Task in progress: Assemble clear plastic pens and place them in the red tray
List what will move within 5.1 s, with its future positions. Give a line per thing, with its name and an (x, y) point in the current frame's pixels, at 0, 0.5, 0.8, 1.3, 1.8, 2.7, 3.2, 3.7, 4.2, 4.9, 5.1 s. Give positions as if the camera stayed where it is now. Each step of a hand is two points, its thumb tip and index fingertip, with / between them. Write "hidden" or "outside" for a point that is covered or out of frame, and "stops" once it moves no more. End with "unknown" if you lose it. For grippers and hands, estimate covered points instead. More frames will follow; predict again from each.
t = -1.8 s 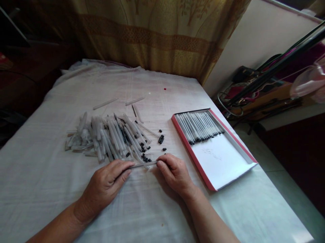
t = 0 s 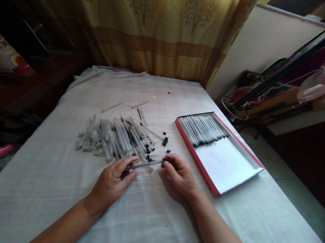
clear plastic pen: (145, 164) (145, 164) (145, 165) (144, 169) (144, 167) (144, 166) (144, 168) (145, 171) (145, 171) (145, 168) (154, 156)
clear plastic pen cap: hidden hidden hidden hidden (87, 147) (119, 163) (125, 168) hidden hidden hidden hidden
left hand: (136, 171)/(138, 160) (135, 168)/(135, 166) (135, 168)/(135, 168) (131, 171)/(131, 166) (84, 151)/(89, 148) (120, 166)/(123, 162) (127, 170)/(131, 166) (133, 173)/(136, 171) (132, 173)/(135, 170) (133, 169)/(136, 166) (132, 166)/(135, 154)
right hand: (165, 163)/(163, 161) (166, 162)/(164, 160) (166, 162)/(164, 160) (158, 170)/(156, 165) (155, 171)/(149, 167) (161, 169)/(156, 166) (158, 172)/(153, 168) (156, 173)/(151, 172) (155, 173)/(149, 172) (155, 170)/(149, 169) (170, 162)/(164, 157)

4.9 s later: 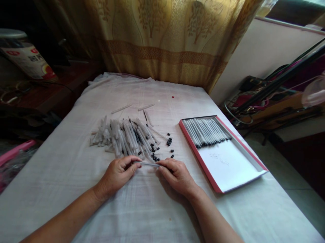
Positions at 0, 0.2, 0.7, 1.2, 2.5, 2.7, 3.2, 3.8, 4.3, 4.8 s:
clear plastic pen: (150, 164) (159, 153) (204, 129) (200, 128) hidden hidden hidden hidden hidden hidden
clear plastic pen: (158, 134) (158, 134) (158, 134) (158, 134) (135, 163) (126, 159) (124, 154) (127, 158) (130, 160) (130, 161)
thin black ink refill: hidden hidden hidden hidden hidden hidden hidden (163, 133) (169, 152) (164, 153)
left hand: (139, 164)/(142, 162) (138, 161)/(141, 152) (138, 163)/(142, 160) (138, 162)/(143, 160) (131, 166)/(134, 157) (121, 164)/(124, 158) (120, 161)/(123, 154) (121, 163)/(126, 155) (122, 165)/(128, 156) (123, 166)/(129, 157)
right hand: (160, 167)/(154, 166) (173, 159)/(167, 154) (209, 131)/(208, 130) (205, 133)/(205, 132) (150, 163)/(146, 160) (148, 159)/(145, 153) (144, 155)/(146, 157) (181, 147)/(178, 146) (186, 146)/(185, 148) (186, 146)/(186, 148)

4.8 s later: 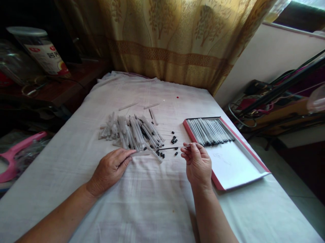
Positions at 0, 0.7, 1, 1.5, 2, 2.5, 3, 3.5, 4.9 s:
clear plastic pen: (137, 154) (142, 158) (139, 157) (140, 157) (142, 158) stops
thin black ink refill: (170, 148) (148, 157) hidden hidden hidden hidden hidden hidden hidden
small black pen end plug: hidden hidden hidden (164, 156) (160, 156) (158, 157) (159, 159) (159, 159) (161, 158)
left hand: (130, 159)/(136, 151) (136, 164)/(139, 158) (135, 163)/(138, 157) (134, 162)/(137, 156) (135, 162)/(138, 157) (135, 163)/(139, 157) (135, 164)/(141, 159) (135, 163)/(140, 159) (135, 163)/(136, 158)
right hand: (192, 143)/(191, 145) (161, 155)/(158, 155) (171, 150)/(164, 147) (166, 158)/(163, 156) (161, 158)/(158, 154) (160, 160)/(155, 157) (160, 160)/(157, 158) (161, 161)/(157, 160) (163, 158)/(160, 157)

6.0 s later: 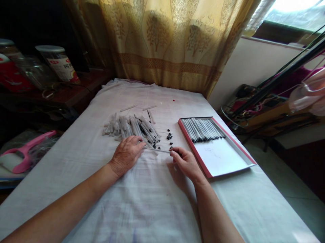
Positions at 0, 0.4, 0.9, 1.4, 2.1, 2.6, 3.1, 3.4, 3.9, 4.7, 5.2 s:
clear plastic pen: (159, 151) (168, 149) (162, 153) (157, 153) (156, 157) (154, 157) (157, 153) (199, 126) (192, 127) hidden hidden
clear plastic pen: hidden hidden hidden hidden hidden hidden hidden hidden hidden (154, 132) (164, 137)
clear plastic pen cap: hidden (146, 142) (144, 149) (144, 150) hidden hidden hidden hidden hidden hidden hidden
left hand: (143, 150)/(146, 146) (147, 147)/(147, 146) (141, 145)/(138, 144) (144, 147)/(140, 149) (149, 153)/(146, 154) (147, 152)/(144, 154) (146, 148)/(144, 146) (147, 151)/(145, 147) (148, 154)/(147, 153) (148, 155)/(148, 154) (143, 153)/(145, 146)
right hand: (170, 152)/(168, 153) (175, 151)/(171, 149) (170, 155)/(166, 154) (167, 156)/(162, 155) (164, 159)/(160, 159) (161, 159)/(157, 159) (167, 155)/(161, 153) (201, 131)/(200, 129) (192, 130)/(192, 130) (162, 137)/(162, 139) (176, 141)/(173, 141)

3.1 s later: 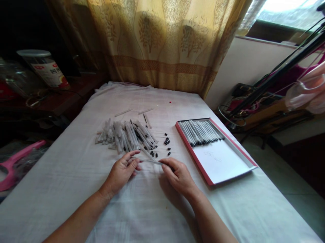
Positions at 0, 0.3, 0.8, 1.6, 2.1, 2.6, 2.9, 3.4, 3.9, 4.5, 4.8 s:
clear plastic pen: (153, 162) (196, 130) (190, 131) hidden hidden hidden hidden hidden hidden hidden hidden
clear plastic pen: hidden hidden hidden (150, 138) (160, 143) (145, 155) (143, 155) (139, 153) (141, 154) (141, 158) (138, 158)
thin black ink refill: hidden hidden hidden hidden hidden hidden hidden (169, 148) (170, 146) (151, 155) hidden
left hand: (141, 158)/(140, 154) (142, 161)/(141, 155) (144, 165)/(144, 162) (144, 166)/(144, 163) (138, 163)/(140, 155) (136, 161)/(138, 157) (135, 160)/(138, 156) (133, 159)/(136, 154) (133, 159)/(136, 154) (137, 164)/(141, 158) (137, 162)/(138, 157)
right hand: (164, 164)/(158, 162) (199, 135)/(198, 133) (190, 134)/(190, 134) (159, 142)/(159, 145) (173, 147)/(171, 147) (161, 151)/(158, 151) (159, 151)/(157, 152) (187, 141)/(186, 141) (188, 141)/(187, 141) (160, 150)/(158, 149) (152, 159)/(153, 143)

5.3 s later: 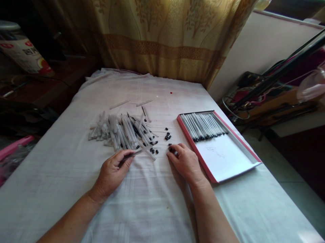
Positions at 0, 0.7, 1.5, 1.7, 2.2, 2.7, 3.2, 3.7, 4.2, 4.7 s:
clear plastic pen: (132, 154) (138, 157) (141, 157) (142, 158) (143, 158) (142, 157) (143, 157) (145, 156) (146, 157) (144, 155)
small black pen end plug: (170, 149) (161, 151) (158, 153) (159, 155) (159, 155) (160, 154) (160, 154) (162, 152) stops
left hand: (132, 157)/(135, 153) (135, 161)/(138, 156) (136, 161)/(139, 156) (136, 162)/(139, 157) (135, 162)/(139, 157) (135, 162)/(138, 157) (135, 162)/(139, 157) (134, 160)/(136, 160) (135, 161)/(135, 161) (135, 160)/(136, 157)
right hand: (171, 152)/(169, 148) (163, 153)/(159, 150) (161, 153)/(156, 153) (161, 152)/(160, 160) (160, 156)/(158, 156) (161, 156)/(158, 154) (161, 156)/(158, 154) (163, 153)/(161, 152) (163, 153)/(162, 152) (160, 153)/(161, 150)

